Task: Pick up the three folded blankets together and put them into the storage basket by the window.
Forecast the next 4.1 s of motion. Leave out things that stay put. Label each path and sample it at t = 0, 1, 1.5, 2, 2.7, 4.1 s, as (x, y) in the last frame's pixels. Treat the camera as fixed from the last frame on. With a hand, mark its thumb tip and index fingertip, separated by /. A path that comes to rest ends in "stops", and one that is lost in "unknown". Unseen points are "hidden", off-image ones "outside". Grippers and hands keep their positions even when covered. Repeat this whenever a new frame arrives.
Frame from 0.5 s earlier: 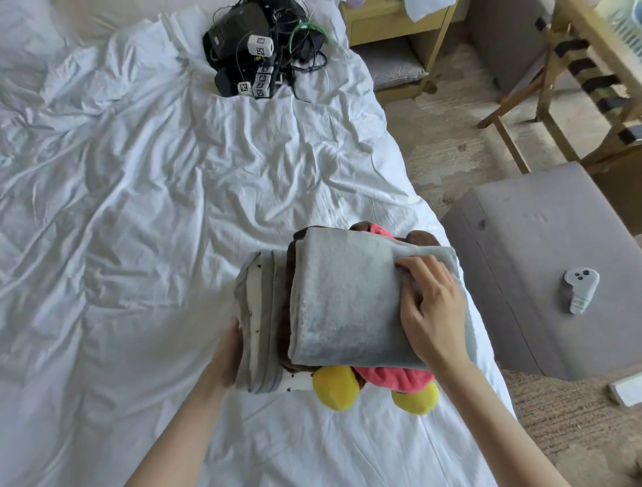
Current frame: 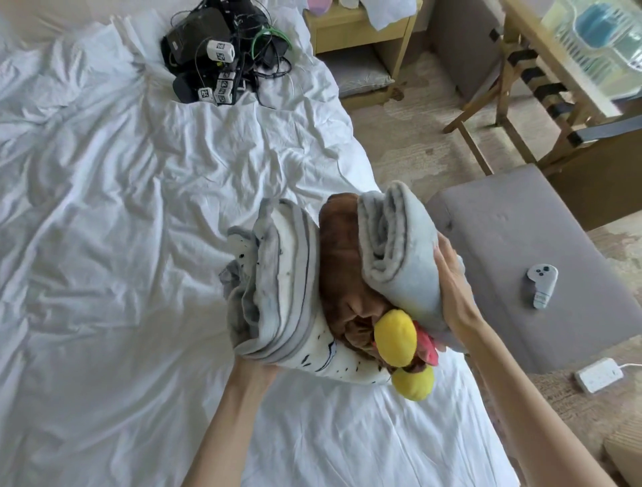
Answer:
stack of three folded blankets (gray, brown, white patterned): (343, 289) outside hidden hidden hidden outside
left hand: (217, 330)/(224, 337) (450, 151)/(515, 188) unknown
right hand: (437, 242)/(424, 226) outside unknown

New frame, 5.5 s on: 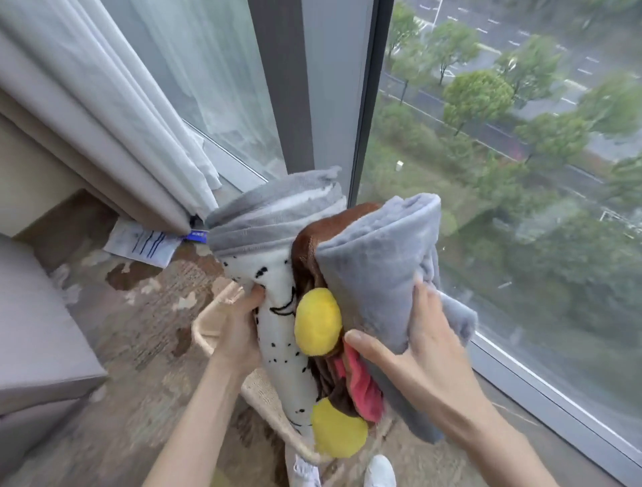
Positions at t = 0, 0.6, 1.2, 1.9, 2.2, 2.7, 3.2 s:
stack of three folded blankets (gray, brown, white patterned): (336, 306) (288, 350) (290, 340) (291, 342) (293, 342) (301, 357) (302, 349)
left hand: (277, 283)/(290, 273) (277, 316)/(274, 321) (278, 330)/(274, 320) (281, 319)/(269, 317) (282, 318)/(268, 312) (290, 314)/(291, 319) (286, 305)/(273, 316)
right hand: (353, 334)/(400, 263) (298, 367)/(294, 329) (308, 362)/(330, 311) (307, 349)/(332, 319) (307, 351)/(331, 316) (323, 340)/(323, 340) (330, 339)/(338, 324)

